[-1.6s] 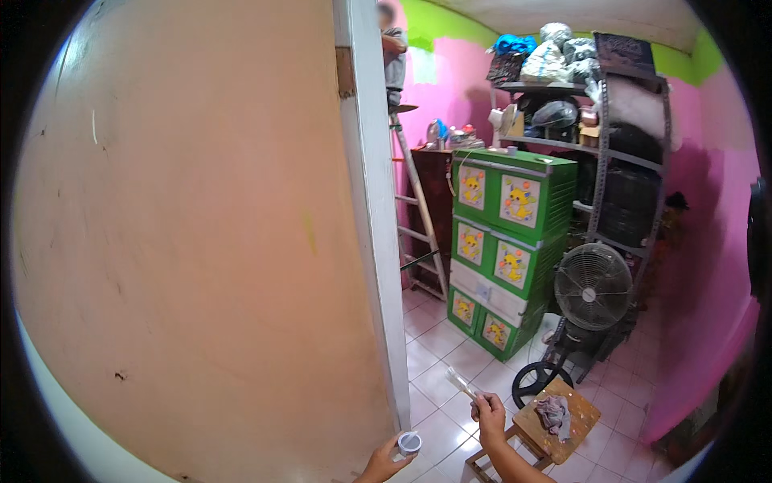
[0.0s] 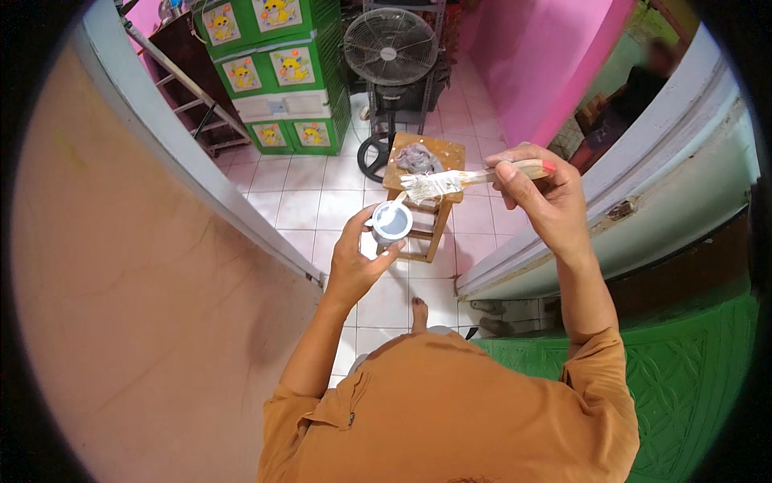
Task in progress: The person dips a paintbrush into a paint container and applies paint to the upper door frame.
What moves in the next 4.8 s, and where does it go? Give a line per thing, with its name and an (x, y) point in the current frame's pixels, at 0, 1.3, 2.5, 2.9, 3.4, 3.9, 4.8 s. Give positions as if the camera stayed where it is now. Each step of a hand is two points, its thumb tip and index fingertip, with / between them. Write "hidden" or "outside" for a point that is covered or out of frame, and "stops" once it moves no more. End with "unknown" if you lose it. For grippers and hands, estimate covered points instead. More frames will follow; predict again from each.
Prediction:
paintbrush with white bristles: (473, 178) (444, 177) (370, 185) outside hidden hidden hidden
small paint can with stirrer: (391, 223) (404, 209) (327, 239) (300, 260) (299, 270) (303, 284) (309, 291)
left hand: (399, 245)/(377, 206) (411, 231)/(392, 191) (344, 258)/(314, 229) (319, 273)/(286, 252) (317, 276)/(289, 259) (326, 289)/(293, 270) (332, 296)/(301, 279)
right hand: (501, 171)/(493, 166) (458, 157)/(456, 165) (406, 176)/(396, 181) outside unknown

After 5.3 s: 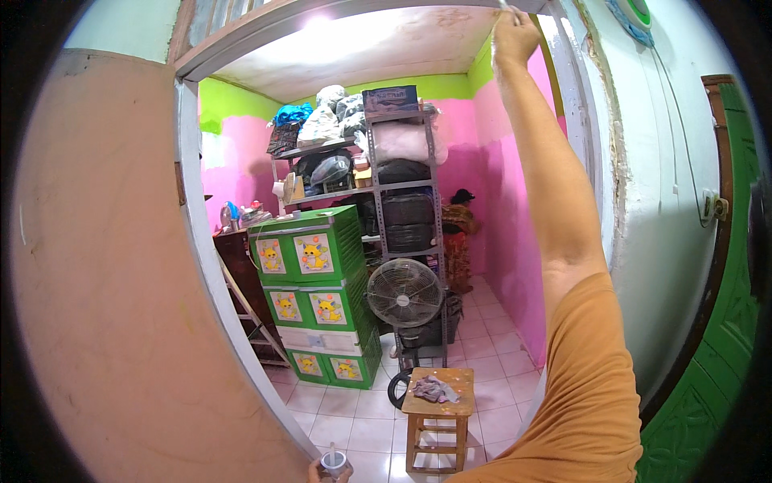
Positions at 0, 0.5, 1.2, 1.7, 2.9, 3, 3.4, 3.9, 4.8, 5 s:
paintbrush with white bristles: (504, 6) (484, 6) (539, 12) (537, 11) hidden hidden hidden (360, 6) (420, 3) (434, 3)
small paint can with stirrer: (334, 466) (339, 463) (344, 463) (347, 463) (354, 461) (354, 462) (346, 467) (325, 479) (315, 471) (319, 459)
left hand: (349, 472)/(328, 459) (352, 467)/(330, 454) (359, 469)/(339, 456) (359, 468)/(340, 455) (365, 469)/(349, 458) (366, 470)/(349, 458) (360, 474)/(338, 460) outside/(320, 473) (328, 477)/(310, 463) (330, 466)/(310, 451)
right hand: (504, 13)/(502, 10) (480, 2)/outside (536, 15)/(527, 17) (539, 20)/(532, 17) (516, 1)/(516, 1) outside outside (343, 3)/(363, 1) (367, 11)/(371, 13) (415, 5)/(416, 2)

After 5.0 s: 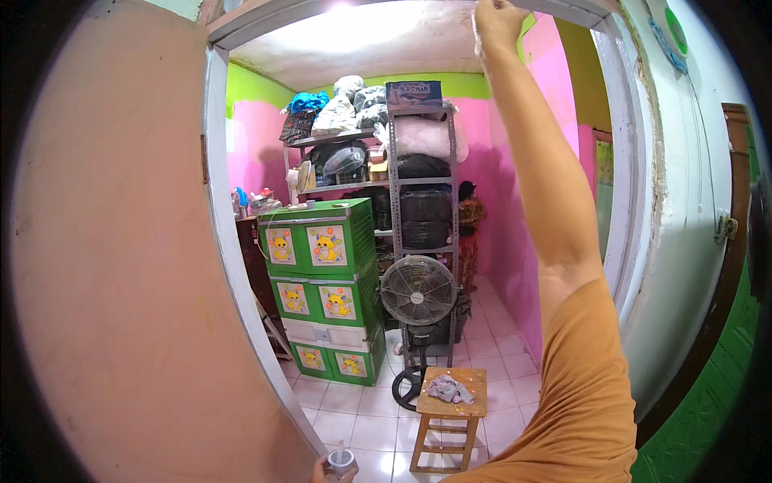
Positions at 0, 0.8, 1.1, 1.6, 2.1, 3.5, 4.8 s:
paintbrush with white bristles: (497, 4) (411, 3) (524, 14) (537, 16) (551, 19) (460, 400) (471, 413)
small paint can with stirrer: (341, 462) (330, 461) (334, 457) (346, 453) (359, 467) (436, 423) (439, 425)
left hand: (352, 470)/(331, 455) (346, 470)/(327, 454) (348, 464)/(331, 449) (356, 462)/(340, 447) (374, 475)/(358, 459) (440, 439)/(427, 412) (446, 440)/(430, 415)
right hand: (479, 1)/outside (410, 2)/(410, 4) (526, 13)/(523, 12) (477, 1)/(474, 1) (552, 25)/(551, 25) (466, 401)/(468, 398) (493, 401)/(487, 406)

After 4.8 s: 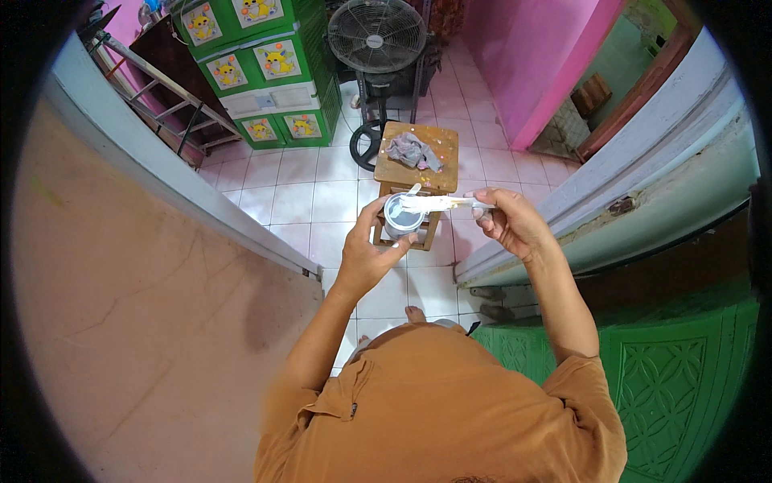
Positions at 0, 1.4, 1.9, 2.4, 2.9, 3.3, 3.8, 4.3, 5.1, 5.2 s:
small paint can with stirrer: (403, 215) (287, 264) (274, 249) (272, 257) (267, 269) (274, 263) (283, 257) (283, 257) (285, 264) (285, 265)
left hand: (411, 240)/(389, 199) (303, 273)/(275, 253) (294, 256)/(261, 240) (291, 262)/(261, 247) (286, 276)/(257, 259) (292, 269)/(265, 253) (300, 264)/(273, 246) (299, 265)/(273, 248) (302, 272)/(276, 254) (297, 272)/(275, 253)

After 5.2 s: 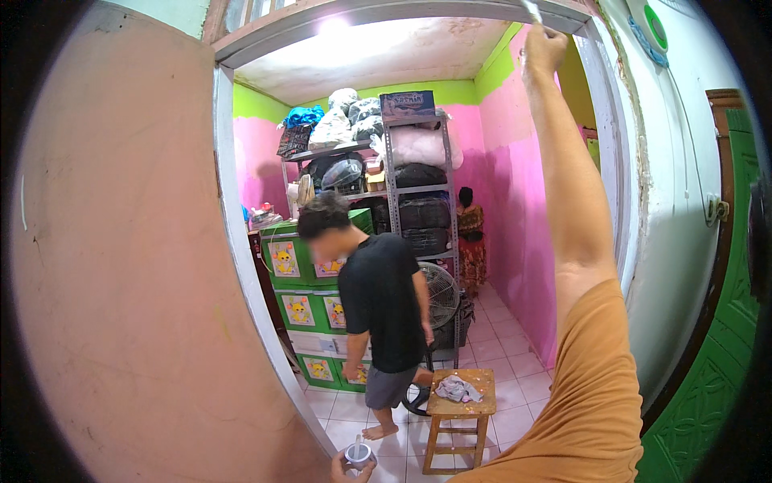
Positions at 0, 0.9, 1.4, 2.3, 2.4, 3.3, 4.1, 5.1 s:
paintbrush with white bristles: (534, 14) (424, 332) (488, 458) outside outside (400, 416) (349, 59) hidden
small paint can with stirrer: (358, 456) (380, 467) (436, 481) outside outside (368, 453) (335, 452) (326, 461)
left hand: (369, 462)/(351, 448) (390, 476)/(369, 457) outside/(425, 469) outside outside (381, 464)/(357, 445) (350, 458)/(328, 445) (342, 463)/(320, 453)
right hand: (530, 21)/(538, 29) (455, 338)/(443, 330) (515, 455)/(507, 446) outside outside (427, 408)/(417, 407) (355, 61)/(354, 67) (370, 11)/(362, 15)

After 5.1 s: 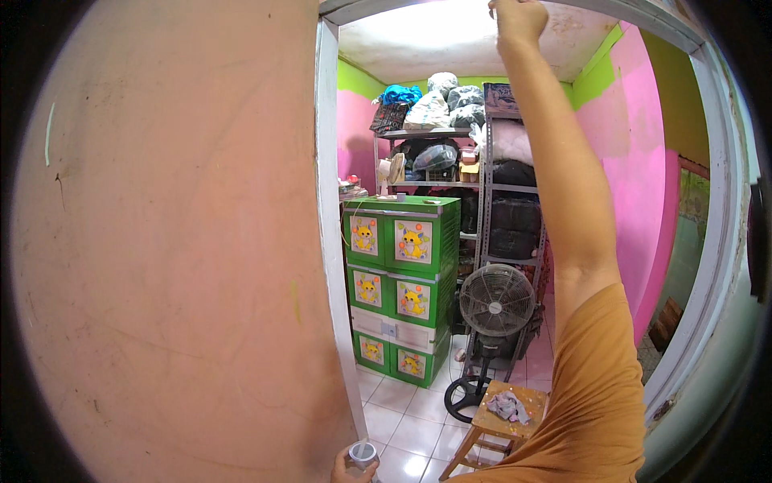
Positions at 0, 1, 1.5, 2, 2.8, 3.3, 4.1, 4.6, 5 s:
paintbrush with white bristles: hidden (452, 10) (570, 14) (503, 8) (678, 47) (555, 26) (579, 34) (593, 40) (683, 69)
small paint can with stirrer: (362, 456) (359, 463) (365, 458) (377, 456) (396, 454) (397, 461) (404, 454) (407, 454) (417, 451)
left hand: (378, 463)/(358, 447) (377, 470)/(356, 454) (381, 467)/(362, 450) (391, 465)/(374, 447) (405, 463)/(390, 445) (407, 471)/(392, 452) (412, 462)/(400, 446) (414, 463)/(400, 446) (424, 461)/(412, 443)
right hand: outside (453, 7)/(459, 8) (570, 12)/(573, 14) (504, 10)/(506, 11) (676, 55)/(675, 61) (564, 34)/(562, 36) (640, 43)/(639, 37) (600, 36)/(590, 33) (686, 69)/(680, 66)

